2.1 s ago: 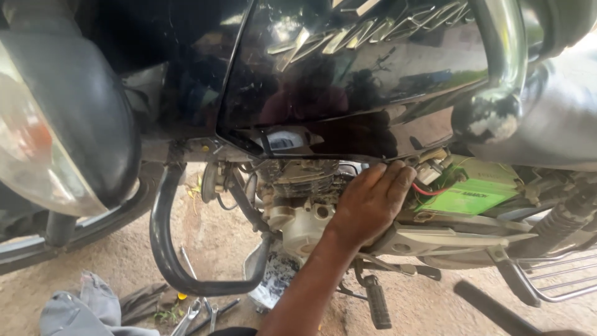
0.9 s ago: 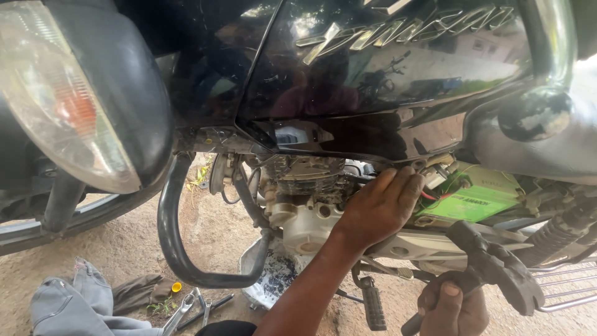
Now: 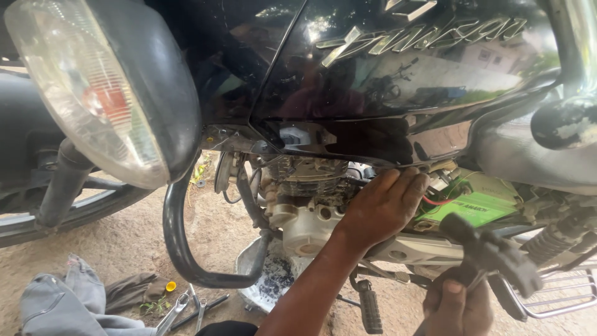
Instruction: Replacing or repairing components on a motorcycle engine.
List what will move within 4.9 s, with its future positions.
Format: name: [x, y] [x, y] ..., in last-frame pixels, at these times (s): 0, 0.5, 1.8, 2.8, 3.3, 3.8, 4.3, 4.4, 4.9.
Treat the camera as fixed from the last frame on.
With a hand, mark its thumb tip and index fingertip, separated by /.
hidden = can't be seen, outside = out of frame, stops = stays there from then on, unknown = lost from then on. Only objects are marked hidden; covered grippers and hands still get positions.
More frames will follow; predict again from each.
claw hammer: [471, 271] [475, 252] [484, 291] hidden hidden [464, 293] [461, 292] [461, 292] [477, 276]
right hand: [459, 281]/[447, 274] [461, 260]/[456, 257] [467, 297]/[448, 300] unknown

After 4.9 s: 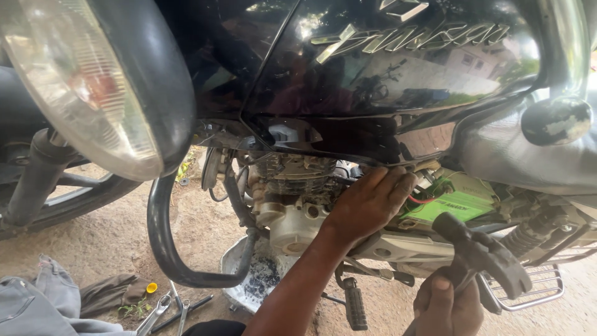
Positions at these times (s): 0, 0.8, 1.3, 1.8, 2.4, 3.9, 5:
claw hammer: [461, 271] [500, 328] [456, 286] [477, 330] outside outside outside
left hand: [400, 193]/[411, 173] [405, 192]/[413, 173] [423, 202]/[429, 189] [405, 202]/[420, 190] [327, 234]/[326, 229] [298, 235]/[290, 234] [296, 242]/[286, 239]
right hand: [445, 274]/[434, 280] [441, 259]/[442, 250] [441, 294]/[421, 310] [464, 327]/[449, 321] outside outside [252, 335]/outside

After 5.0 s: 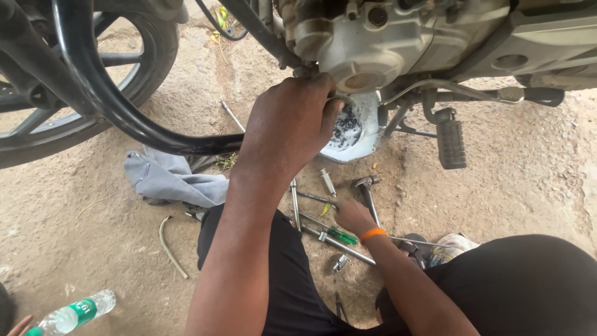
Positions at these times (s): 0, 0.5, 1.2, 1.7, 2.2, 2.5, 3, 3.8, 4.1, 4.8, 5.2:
small steel spanner: hidden [358, 78] [388, 92] [394, 102] [394, 108] hidden hidden hidden hidden outside hidden
left hand: [339, 100]/[323, 99] [353, 59]/[343, 56] [376, 73]/[377, 61] [388, 91]/[386, 70] [391, 90]/[380, 54] [375, 66]/[371, 46] [375, 54]/[367, 36] [326, 49]/[325, 31] [341, 59]/[338, 42] [358, 74]/[351, 53] [348, 69]/[345, 48]
right hand: [338, 212]/[339, 214] [369, 123]/[360, 107] [400, 116]/[378, 106] [405, 120]/[394, 116] [404, 117]/[390, 114] [415, 96]/[408, 111] outside outside outside outside outside

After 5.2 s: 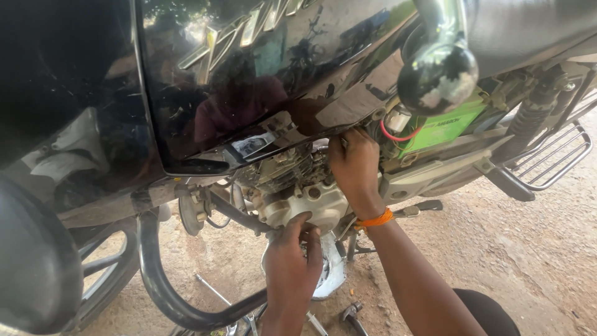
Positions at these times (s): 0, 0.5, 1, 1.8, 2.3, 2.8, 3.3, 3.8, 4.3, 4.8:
right hand: [334, 138]/[336, 138] [318, 140]/[320, 138] [308, 140]/[305, 128] [322, 148]/[323, 142] [335, 147]/[337, 151] [323, 136]/[329, 140] [322, 139]/[325, 140] [315, 146]/[319, 146] [332, 139]/[335, 140] [322, 136]/[327, 135]

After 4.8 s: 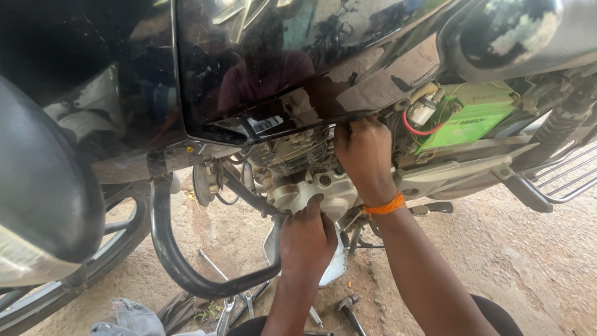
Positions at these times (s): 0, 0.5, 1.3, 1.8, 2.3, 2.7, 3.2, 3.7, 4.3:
small steel spanner: hidden [335, 132] hidden hidden hidden hidden hidden [335, 125] [343, 232]
left hand: [322, 215]/[320, 196] [326, 218]/[322, 200] [326, 218]/[324, 200] [326, 218]/[324, 200] [327, 218]/[325, 198] [325, 218]/[322, 198] [324, 219]/[324, 201] [327, 219]/[324, 199] [329, 179]/[325, 152]
right hand: [341, 125]/[346, 125] [337, 139]/[339, 138] [340, 116]/[343, 118] [345, 112]/[342, 103] [335, 101]/[336, 95] [334, 135]/[335, 133] [344, 122]/[350, 129] [328, 132]/[334, 139] [349, 239]/[355, 239]

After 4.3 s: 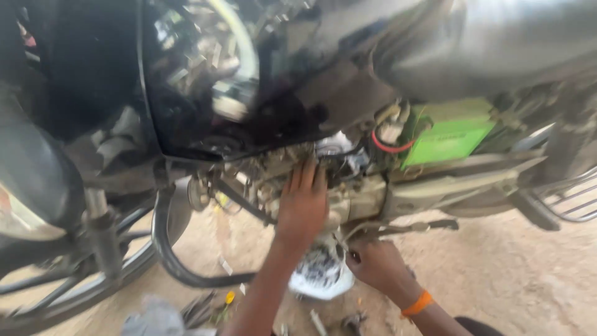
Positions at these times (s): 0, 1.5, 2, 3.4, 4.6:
small steel spanner: [343, 245] [340, 251] [338, 241] [340, 220] [337, 220]
left hand: [323, 192]/[318, 168] [314, 127]/[310, 112] [310, 125]/[308, 118] [315, 131]/[309, 120] [312, 126]/[307, 120]
right hand: [348, 252]/[356, 253] [343, 257]/[353, 262] [344, 248]/[351, 255] [346, 226]/[341, 233] [342, 229]/[338, 235]

